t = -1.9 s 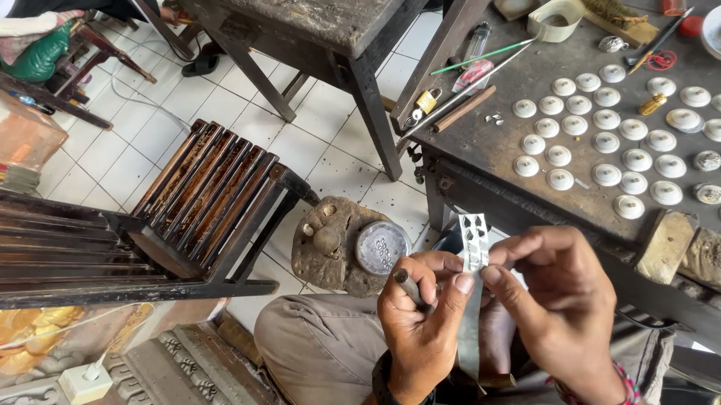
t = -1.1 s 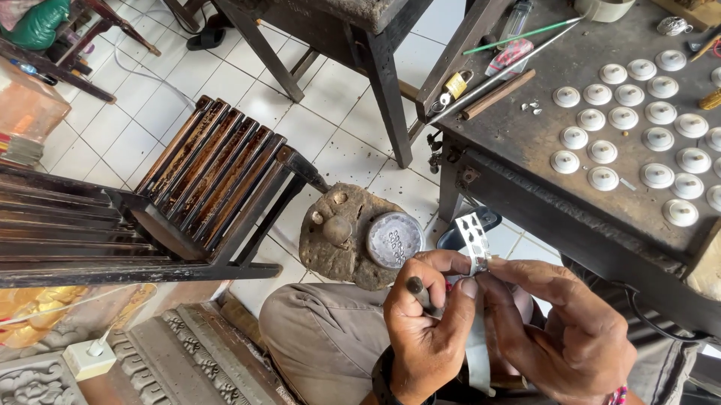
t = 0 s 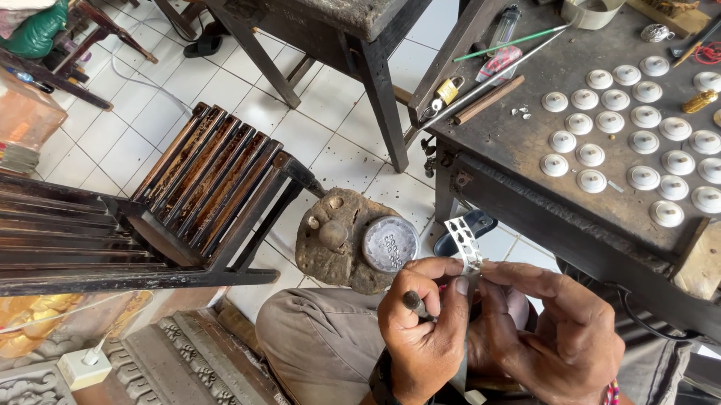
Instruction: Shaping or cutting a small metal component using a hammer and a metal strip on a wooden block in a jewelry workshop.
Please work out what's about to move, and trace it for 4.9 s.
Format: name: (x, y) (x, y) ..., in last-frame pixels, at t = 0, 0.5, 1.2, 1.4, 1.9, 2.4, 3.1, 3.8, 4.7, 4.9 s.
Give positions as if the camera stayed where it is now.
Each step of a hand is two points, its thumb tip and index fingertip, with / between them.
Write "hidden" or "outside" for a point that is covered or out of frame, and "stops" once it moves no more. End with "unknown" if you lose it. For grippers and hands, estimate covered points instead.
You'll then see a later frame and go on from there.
steel punch rod: (416, 304) (417, 302) (410, 300) (410, 296) (395, 287) (395, 286) (399, 304) (397, 303) (420, 324) (419, 322)
left hand: (451, 280)/(434, 312) (456, 282)/(437, 310) (451, 281)/(429, 312) (453, 281)/(430, 311) (446, 282)/(417, 305) (451, 294)/(419, 306) (453, 295)/(422, 316) (450, 286)/(421, 318) (461, 288)/(437, 323) (462, 286)/(438, 322)
right hand: (488, 286)/(497, 269) (479, 283)/(523, 274) (489, 283)/(524, 266) (485, 283)/(525, 267) (483, 284)/(502, 257) (483, 282)/(486, 251) (500, 275)/(491, 245) (477, 297)/(526, 284) (482, 294)/(489, 274) (490, 286)/(521, 265)

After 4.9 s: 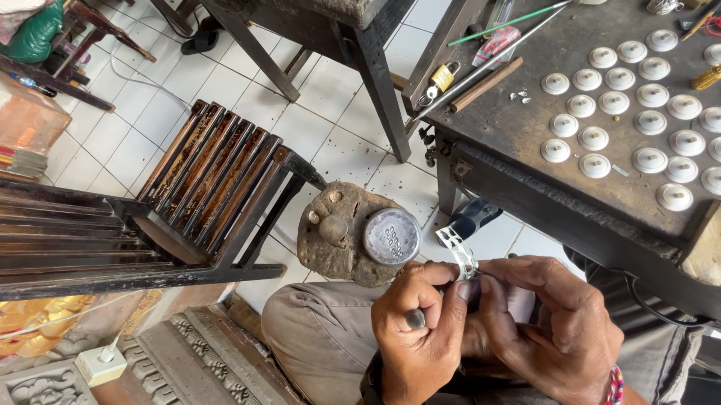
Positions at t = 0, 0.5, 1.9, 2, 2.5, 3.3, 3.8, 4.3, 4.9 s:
perforated silver metal strip: (462, 255) (463, 252) (435, 248) (433, 250) (454, 261) (446, 277) (447, 279) (450, 276) (434, 270)
steel punch rod: (415, 320) (425, 327) (384, 279) (381, 282) (384, 302) (389, 310) (402, 334) (380, 308) (351, 275)
left hand: (458, 282)/(434, 319) (466, 281)/(439, 323) (434, 265)/(406, 294) (432, 270)/(402, 298) (451, 293)/(407, 320) (447, 298)/(406, 327) (450, 303)/(416, 338) (445, 300)/(404, 322) (412, 282)/(379, 295)
right hand: (489, 280)/(520, 258) (487, 290)/(496, 293) (537, 90)/(541, 74) (537, 96)/(547, 79) (476, 270)/(476, 254) (465, 310)/(487, 267) (466, 293)/(489, 279) (475, 312)/(501, 270) (472, 289)/(449, 289)

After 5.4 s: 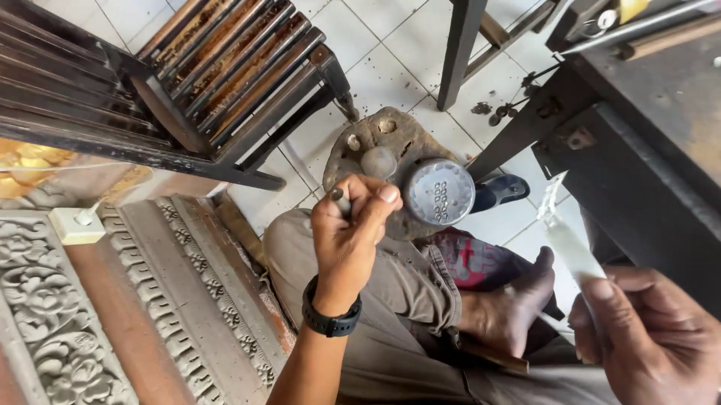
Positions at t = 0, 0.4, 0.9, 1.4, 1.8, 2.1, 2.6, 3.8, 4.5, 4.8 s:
perforated silver metal strip: (570, 242) (524, 213) (549, 227) (575, 264) (580, 278) (577, 267) (494, 231) (479, 208) (470, 212) (482, 211)
steel punch rod: (341, 202) (422, 225) (543, 183) outside outside (719, 59) (431, 190) (399, 185) stops
left hand: (389, 192)/(363, 227) (437, 205)/(421, 218) (444, 203)/(454, 207) outside outside outside/(685, 106) (480, 192)/(472, 195) (389, 182)/(392, 175) (404, 185)/(412, 193) (398, 190)/(411, 188)
right hand: (600, 280)/(587, 296) (536, 238)/(532, 245) (568, 260)/(556, 267) (591, 300)/(578, 310) (599, 316)/(584, 327) (594, 302)/(581, 306) (506, 269)/(498, 273) (494, 241)/(493, 241) (489, 237)/(485, 236) (503, 238)/(499, 239)

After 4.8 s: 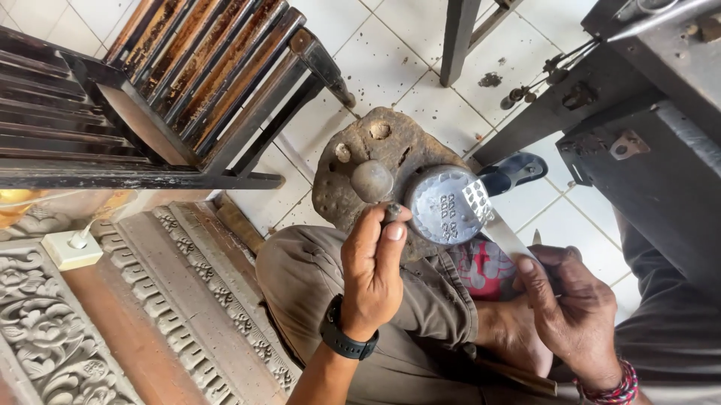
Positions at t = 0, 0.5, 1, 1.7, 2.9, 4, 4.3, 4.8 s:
perforated silver metal strip: (498, 231) (468, 211) (468, 212) (458, 240) (467, 189) (443, 160) (443, 164) (447, 158)
steel punch rod: (392, 213) (399, 202) (400, 198) (362, 254) (420, 258) (428, 165) (402, 135) (415, 162)
left hand: (393, 227)/(409, 220) (409, 215)/(407, 189) (402, 199)/(408, 188) (407, 270)/(378, 269) (474, 254)/(436, 268) (444, 176)/(425, 186) (401, 146)/(415, 155) (401, 155)/(415, 144)
right hand: (526, 265)/(520, 264) (494, 238)/(488, 231) (496, 237)/(492, 231) (504, 210)/(492, 214) (478, 220)/(478, 212) (458, 229)/(449, 217) (456, 227)/(447, 215) (460, 232)/(452, 207)

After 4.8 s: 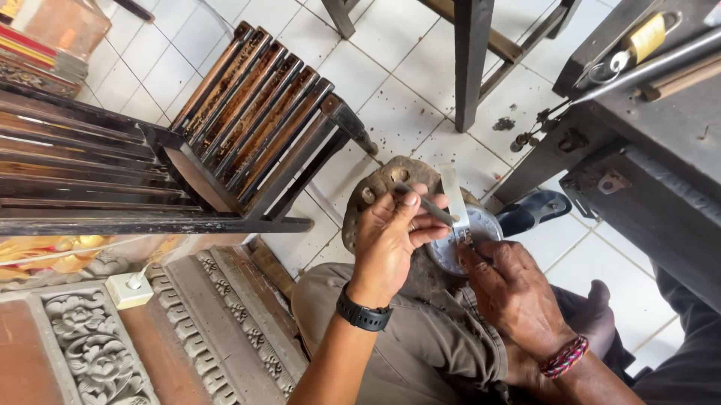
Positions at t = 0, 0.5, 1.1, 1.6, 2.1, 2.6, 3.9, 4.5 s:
steel punch rod: (427, 205) (430, 214) (434, 214) (442, 220) (453, 231) (468, 244) (465, 248) (451, 247)
left hand: (414, 199)/(426, 190) (427, 209)/(427, 199) (423, 207)/(430, 197) (447, 223)/(443, 203) (457, 235)/(460, 221) (467, 241)/(478, 227) (472, 249)/(476, 245) (452, 251)/(456, 236)
right hand: (472, 265)/(463, 243) (477, 265)/(461, 244) (472, 266)/(461, 242) (469, 263)/(461, 252) (470, 262)/(462, 252) (471, 265)/(463, 257) outside (499, 404)/(478, 386)

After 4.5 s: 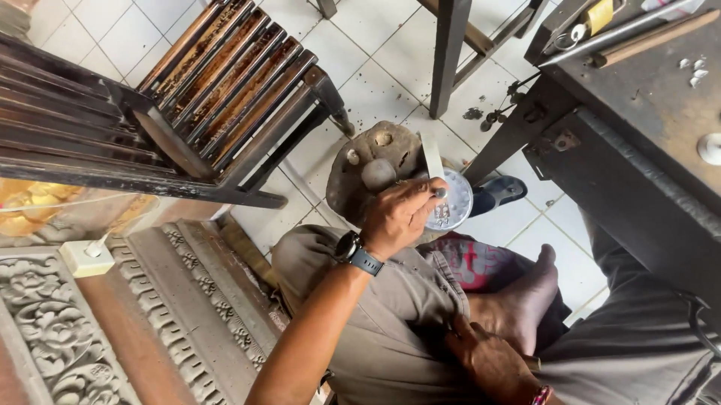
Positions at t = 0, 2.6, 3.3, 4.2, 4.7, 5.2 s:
perforated silver metal strip: (434, 163) (434, 163) (434, 163) (434, 163) (432, 157) (447, 173)
steel punch rod: (438, 194) (438, 201) (446, 191) (431, 175) (428, 169) (387, 179)
hammer with wooden handle: (527, 362) (500, 201) (482, 183) (478, 192) (478, 192) (500, 193)
left hand: (439, 198)/(444, 183) (429, 197)/(443, 182) (446, 202)/(453, 183) (439, 182)/(439, 173) (439, 177)/(439, 168) (397, 182)/(407, 195)
right hand: (466, 348)/(449, 334) (506, 231)/(522, 238) (441, 224)/(473, 221) (430, 219)/(464, 216) (428, 217)/(461, 213) (454, 215)/(477, 224)

